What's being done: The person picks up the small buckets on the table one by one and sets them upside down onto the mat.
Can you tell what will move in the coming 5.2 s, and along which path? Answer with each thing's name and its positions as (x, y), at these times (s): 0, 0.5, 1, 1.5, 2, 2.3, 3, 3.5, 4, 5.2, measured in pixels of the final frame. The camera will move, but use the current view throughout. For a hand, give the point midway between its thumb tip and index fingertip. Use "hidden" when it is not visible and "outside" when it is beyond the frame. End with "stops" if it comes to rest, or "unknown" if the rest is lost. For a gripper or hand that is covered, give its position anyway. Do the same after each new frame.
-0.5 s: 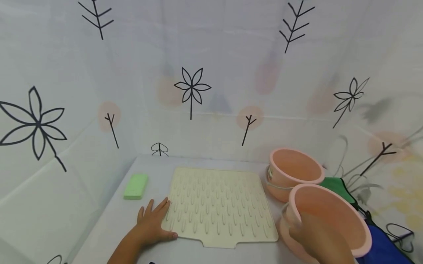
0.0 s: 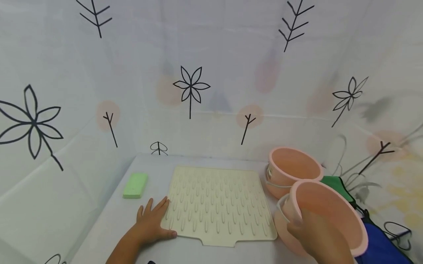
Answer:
small pink bucket: hidden (312, 217) (298, 216) (288, 212) (280, 206) (267, 201) (239, 190) (229, 191) (227, 191) (225, 193)

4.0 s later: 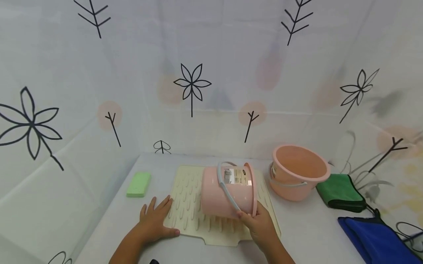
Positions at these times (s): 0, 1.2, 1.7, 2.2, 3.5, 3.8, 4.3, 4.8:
small pink bucket: (229, 191) (227, 192) (227, 193) (226, 195) (218, 195) (213, 194) (205, 190) (195, 183)
left hand: (182, 216) (208, 180) (210, 185) (212, 188) (204, 186) (199, 186) (191, 182) (182, 177)
right hand: (244, 205) (242, 207) (243, 209) (242, 211) (280, 216) (275, 224) (274, 227) (274, 228)

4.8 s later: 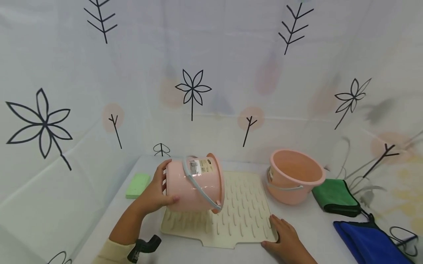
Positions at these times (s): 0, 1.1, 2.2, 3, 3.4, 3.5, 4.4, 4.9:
small pink bucket: (194, 184) (182, 186) (196, 188) stops
left hand: (182, 178) (178, 173) (212, 170) (214, 169) (217, 167) (218, 168) (181, 167) (172, 196)

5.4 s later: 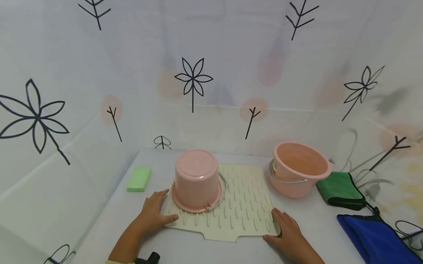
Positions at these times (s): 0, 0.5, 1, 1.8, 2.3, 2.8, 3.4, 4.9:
right hand: (273, 224) (273, 224) (272, 224) (286, 203) (306, 176) (297, 172) (296, 186) (294, 184)

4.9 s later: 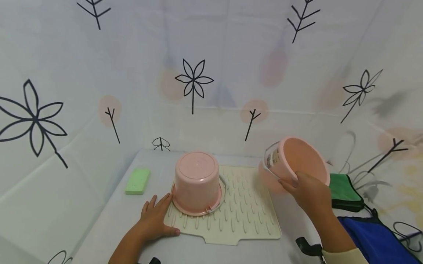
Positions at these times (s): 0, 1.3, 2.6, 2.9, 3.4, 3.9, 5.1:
small pink bucket: (294, 167) (273, 183) (268, 188) stops
right hand: (295, 187) (291, 198) (286, 200) stops

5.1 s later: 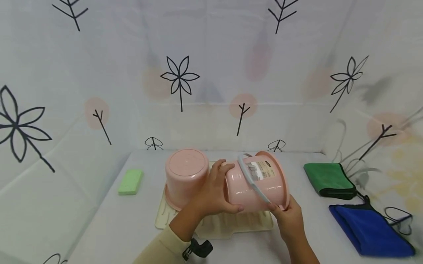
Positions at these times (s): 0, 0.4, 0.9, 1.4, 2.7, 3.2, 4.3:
small pink bucket: (257, 183) (256, 176) (254, 167) (249, 159) (241, 178) (247, 182) hidden
left hand: (245, 186) (243, 179) (241, 168) (241, 155) (262, 167) (271, 172) unknown
right hand: (277, 194) (277, 200) (268, 217) (268, 219) stops

